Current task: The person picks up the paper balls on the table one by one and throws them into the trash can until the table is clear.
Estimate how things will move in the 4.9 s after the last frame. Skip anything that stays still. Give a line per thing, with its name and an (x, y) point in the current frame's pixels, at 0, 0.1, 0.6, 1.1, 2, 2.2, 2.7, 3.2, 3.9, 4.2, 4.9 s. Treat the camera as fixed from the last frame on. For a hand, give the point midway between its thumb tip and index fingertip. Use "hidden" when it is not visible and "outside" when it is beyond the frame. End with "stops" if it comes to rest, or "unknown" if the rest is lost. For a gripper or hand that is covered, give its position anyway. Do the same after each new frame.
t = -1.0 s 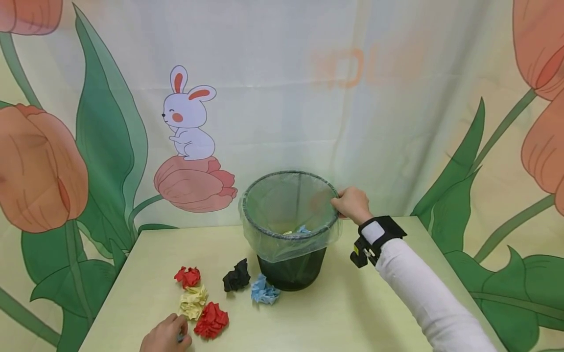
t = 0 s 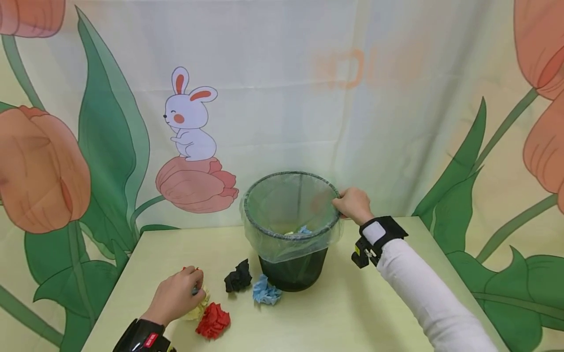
blue paper ball: (193, 289) (198, 283) (209, 251) (210, 228) (236, 199) (244, 196) (263, 191) (276, 190) (281, 196) (274, 233) (274, 233)
left hand: (203, 278) (206, 272) (215, 243) (216, 224) (237, 199) (245, 195) (262, 191) (273, 192) (282, 192) (282, 191) (269, 197)

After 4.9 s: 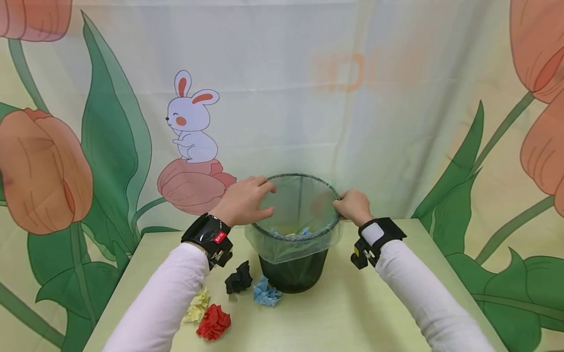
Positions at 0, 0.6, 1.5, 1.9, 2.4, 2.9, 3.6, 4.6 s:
blue paper ball: (267, 292) (267, 292) (267, 292) (267, 292) (267, 292) (268, 295) (273, 309) (269, 309)
left hand: (269, 198) (250, 206) (243, 233) (248, 247) (256, 265) (266, 278) (276, 293) (268, 297)

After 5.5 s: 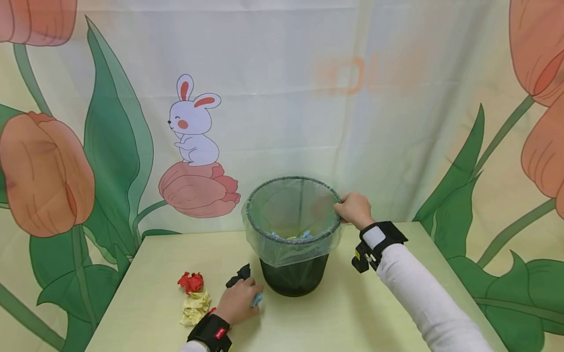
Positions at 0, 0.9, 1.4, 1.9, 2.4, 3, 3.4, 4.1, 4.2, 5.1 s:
blue paper ball: (256, 298) (237, 275) (230, 260) (226, 241) (225, 224) (229, 211) (238, 206) (258, 196) (262, 196) (286, 201)
left hand: (256, 285) (241, 264) (236, 252) (232, 236) (231, 222) (235, 208) (242, 205) (260, 196) (262, 196) (284, 201)

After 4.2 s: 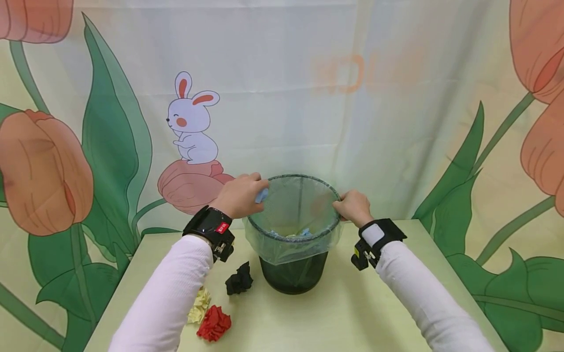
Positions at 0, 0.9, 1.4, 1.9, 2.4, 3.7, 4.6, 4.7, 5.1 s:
blue paper ball: (261, 195) (286, 199) (284, 202) (284, 204) (274, 231) stops
left hand: (262, 194) (283, 199) (282, 201) (283, 202) (278, 204) (249, 220) (237, 254) (238, 259) (235, 278)

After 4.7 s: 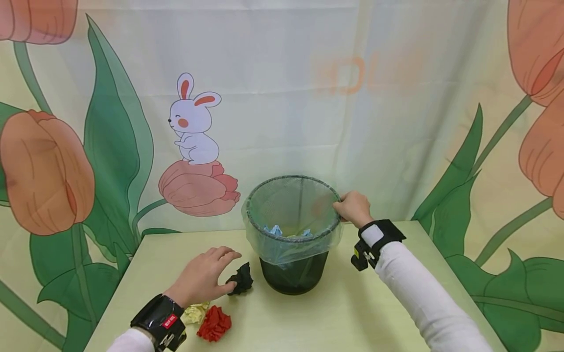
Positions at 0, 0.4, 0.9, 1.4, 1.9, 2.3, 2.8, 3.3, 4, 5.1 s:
red paper ball: (214, 324) (214, 324) (214, 324) (219, 323) (222, 324) (225, 322) (227, 317) (221, 302) (218, 275) (218, 240)
left hand: (238, 259) (236, 278) (233, 296) (230, 307) (231, 311) (232, 310) (231, 305) (225, 291) (220, 266) (222, 236)

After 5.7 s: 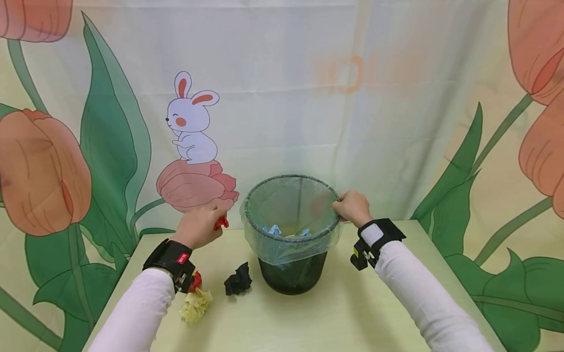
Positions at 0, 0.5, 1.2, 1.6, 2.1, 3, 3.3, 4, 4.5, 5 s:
red paper ball: (220, 222) (226, 209) (246, 198) (261, 195) (282, 199) (298, 206) (299, 207) (314, 228) stops
left hand: (223, 220) (229, 206) (244, 198) (256, 196) (274, 200) (290, 206) (293, 206) (289, 203) (261, 203) (237, 208)

